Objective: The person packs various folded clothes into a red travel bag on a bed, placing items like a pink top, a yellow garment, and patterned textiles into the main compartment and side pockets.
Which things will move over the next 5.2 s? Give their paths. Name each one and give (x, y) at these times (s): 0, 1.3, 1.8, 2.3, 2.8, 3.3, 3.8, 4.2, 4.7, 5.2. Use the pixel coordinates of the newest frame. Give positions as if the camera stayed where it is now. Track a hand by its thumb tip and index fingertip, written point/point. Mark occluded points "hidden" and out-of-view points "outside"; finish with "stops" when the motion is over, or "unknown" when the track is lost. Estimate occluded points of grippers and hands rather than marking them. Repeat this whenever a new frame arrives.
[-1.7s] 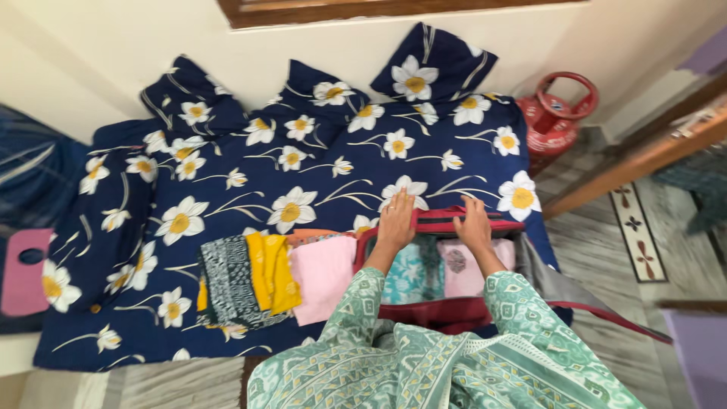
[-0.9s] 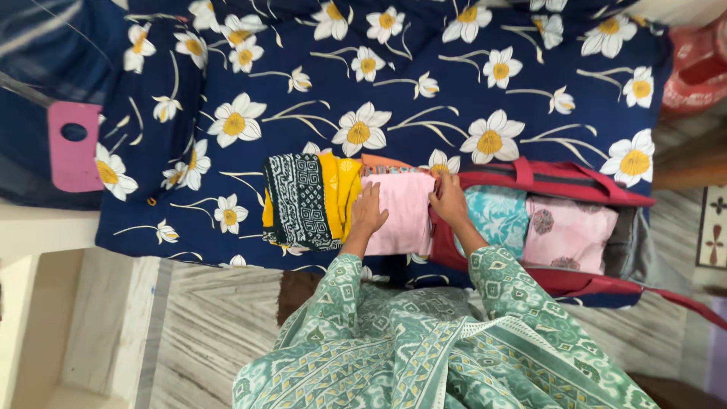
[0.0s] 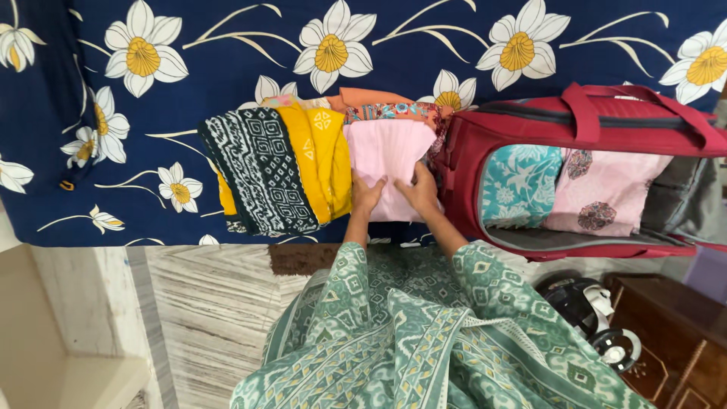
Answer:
plain light pink folded top: (389, 166) (471, 166) (611, 208) (694, 258) (654, 285) (625, 218) (596, 207) (580, 201) (585, 202) (619, 215)
left hand: (386, 178)/(350, 166) (430, 166)/(418, 146) (564, 202)/(553, 172) (645, 246)/(636, 218) (639, 263)/(618, 251) (594, 213)/(576, 191) (563, 223)/(558, 176) (554, 238)/(551, 202) (560, 242)/(556, 205) (638, 261)/(656, 239)
right hand: (395, 183)/(408, 172) (498, 169)/(493, 148) (636, 214)/(636, 186) outside (694, 270)/(675, 255) (663, 206)/(673, 185) (626, 215)/(654, 186) (596, 233)/(608, 198) (601, 235)/(613, 191) (705, 243)/outside

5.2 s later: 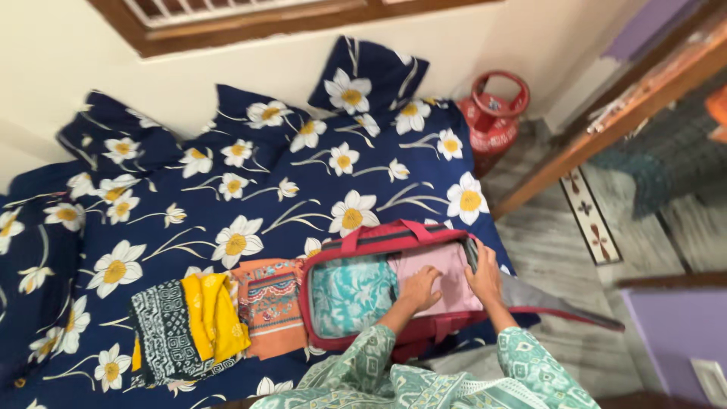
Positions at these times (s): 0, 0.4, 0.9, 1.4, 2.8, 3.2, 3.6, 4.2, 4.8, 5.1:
dark patterned garment with yellow border: (168, 329) (168, 329) (168, 329) (168, 329) (180, 309) (182, 296) (298, 255) (384, 259) (370, 283) (364, 283)
left hand: (440, 294)/(441, 274) (384, 276)/(378, 257) (273, 304)/(263, 289) (217, 327)/(201, 317) (150, 355)/(170, 356) (152, 322)/(182, 309) (284, 272)/(274, 256) (364, 280)/(356, 263) (344, 302)/(340, 276) (339, 298)/(331, 270)
right hand: (465, 266)/(478, 238) (422, 252)/(429, 223) (309, 270)/(307, 242) (254, 298)/(252, 273) (191, 312)/(194, 302) (193, 302)/(189, 291) (324, 265)/(320, 252) (411, 267)/(409, 251) (394, 290)/(391, 271) (387, 282)/(390, 264)

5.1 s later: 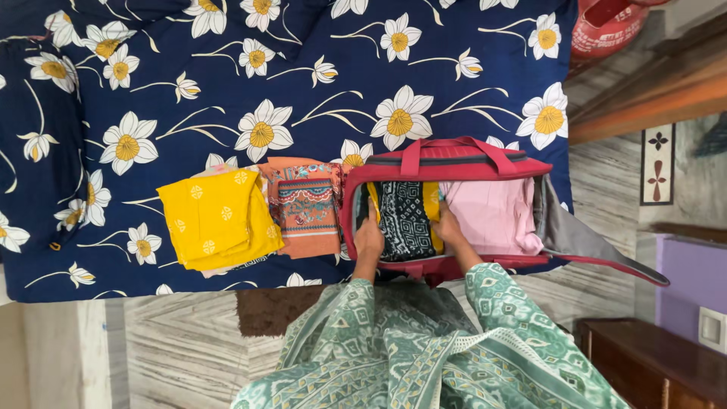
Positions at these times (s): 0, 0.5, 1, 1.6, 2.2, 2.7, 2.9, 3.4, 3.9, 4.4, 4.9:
yellow garment with white motifs: (219, 218) (219, 218) (219, 218) (219, 218) (219, 218) (219, 218) (219, 218) (253, 217) (267, 212) stops
left hand: (373, 230)/(368, 198) (374, 239)/(375, 206) (399, 237)/(404, 208) (430, 220)/(437, 186) (382, 225)/(376, 192) (289, 232)/(272, 200) (261, 240)/(242, 215) (232, 240)/(191, 228) (227, 232)/(185, 224) (220, 227)/(200, 223) (234, 230)/(205, 227)
right hand: (429, 220)/(435, 199) (418, 242)/(406, 206) (433, 240)/(434, 202) (470, 223)/(488, 184) (423, 222)/(437, 181) (309, 232)/(304, 193) (280, 234)/(277, 198) (266, 234)/(268, 202) (282, 216)/(301, 190) (270, 215)/(285, 198) (261, 216)/(288, 196)

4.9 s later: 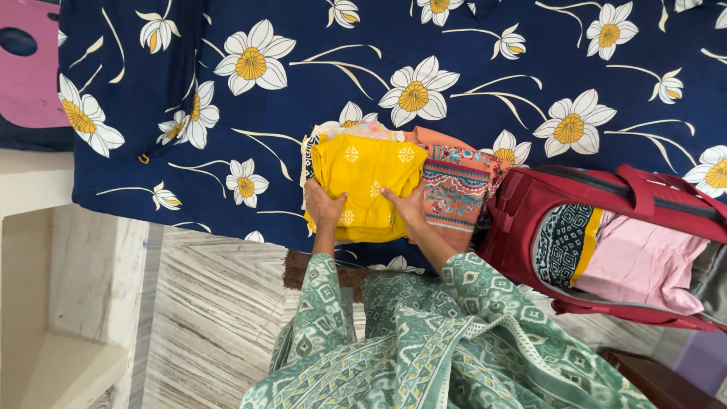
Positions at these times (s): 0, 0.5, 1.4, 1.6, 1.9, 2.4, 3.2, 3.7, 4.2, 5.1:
yellow garment with white motifs: (367, 186) (374, 189) (437, 209) (440, 211) (400, 189) (501, 202) (632, 241) (573, 264) (544, 224) (535, 230)
left hand: (345, 195)/(317, 183) (350, 198)/(333, 188) (407, 259)/(416, 241) (407, 235)/(407, 214) (372, 201)/(358, 193) (457, 207)/(444, 173) (570, 248)/(576, 213) (527, 263)/(527, 236) (507, 230)/(500, 192) (507, 248)/(503, 215)
right hand: (383, 190)/(412, 176) (398, 195)/(404, 186) (452, 178)/(434, 178) (471, 169)/(437, 170) (449, 180)/(436, 168) (542, 218)/(552, 189) (651, 261)/(661, 241) (596, 270)/(591, 258) (543, 223)/(600, 205) (541, 258)/(566, 221)

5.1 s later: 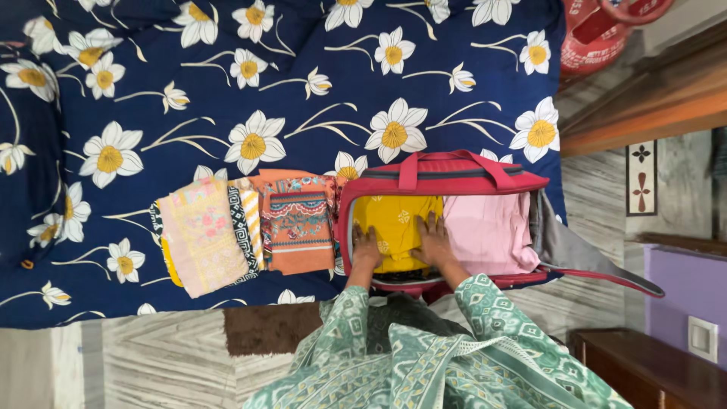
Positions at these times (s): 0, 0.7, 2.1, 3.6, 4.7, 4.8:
pastel pink and yellow floral garment: (204, 235) (204, 235) (222, 234) (358, 210) (489, 238) (487, 236)
left hand: (382, 254)/(371, 225) (365, 233)/(366, 199) (224, 266)/(188, 255) (341, 239)/(328, 216) (469, 274)/(464, 253) (473, 264)/(472, 242)
right hand: (411, 253)/(419, 214) (445, 229)/(472, 197) (247, 257)/(260, 226) (378, 227)/(377, 202) (510, 258)/(515, 244) (509, 248)/(520, 235)

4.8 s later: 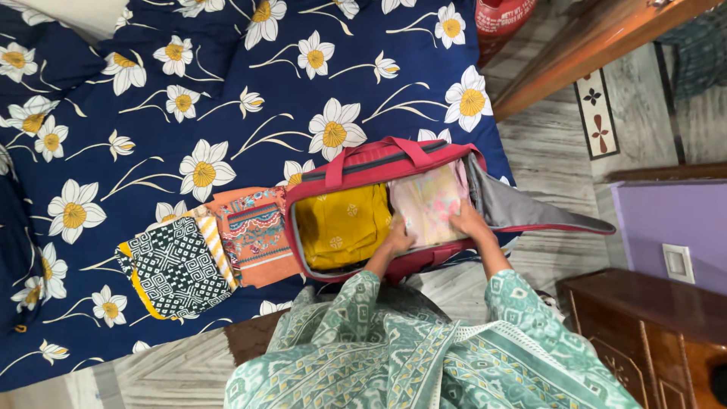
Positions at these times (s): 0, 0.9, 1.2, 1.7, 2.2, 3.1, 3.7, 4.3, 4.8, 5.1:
black and white geometric print garment: (178, 268) (178, 268) (178, 268) (178, 268) (178, 268) (176, 268) (164, 276) (176, 271) (239, 232) (302, 209)
left hand: (418, 236)/(416, 216) (419, 225)/(415, 188) (425, 218)/(421, 188) (354, 204)/(348, 176) (226, 247)/(199, 228) (176, 303)/(146, 295) (154, 289)/(149, 301) (163, 291)/(153, 287) (220, 249)/(211, 238) (284, 235)/(270, 211)
right hand: (449, 214)/(460, 199) (442, 222)/(456, 177) (457, 193)/(496, 162) (425, 166)/(464, 136) (303, 197)/(318, 159) (211, 278)/(224, 244) (172, 286)/(171, 264) (210, 267)/(198, 240) (281, 233)/(272, 205) (347, 216)/(340, 189)

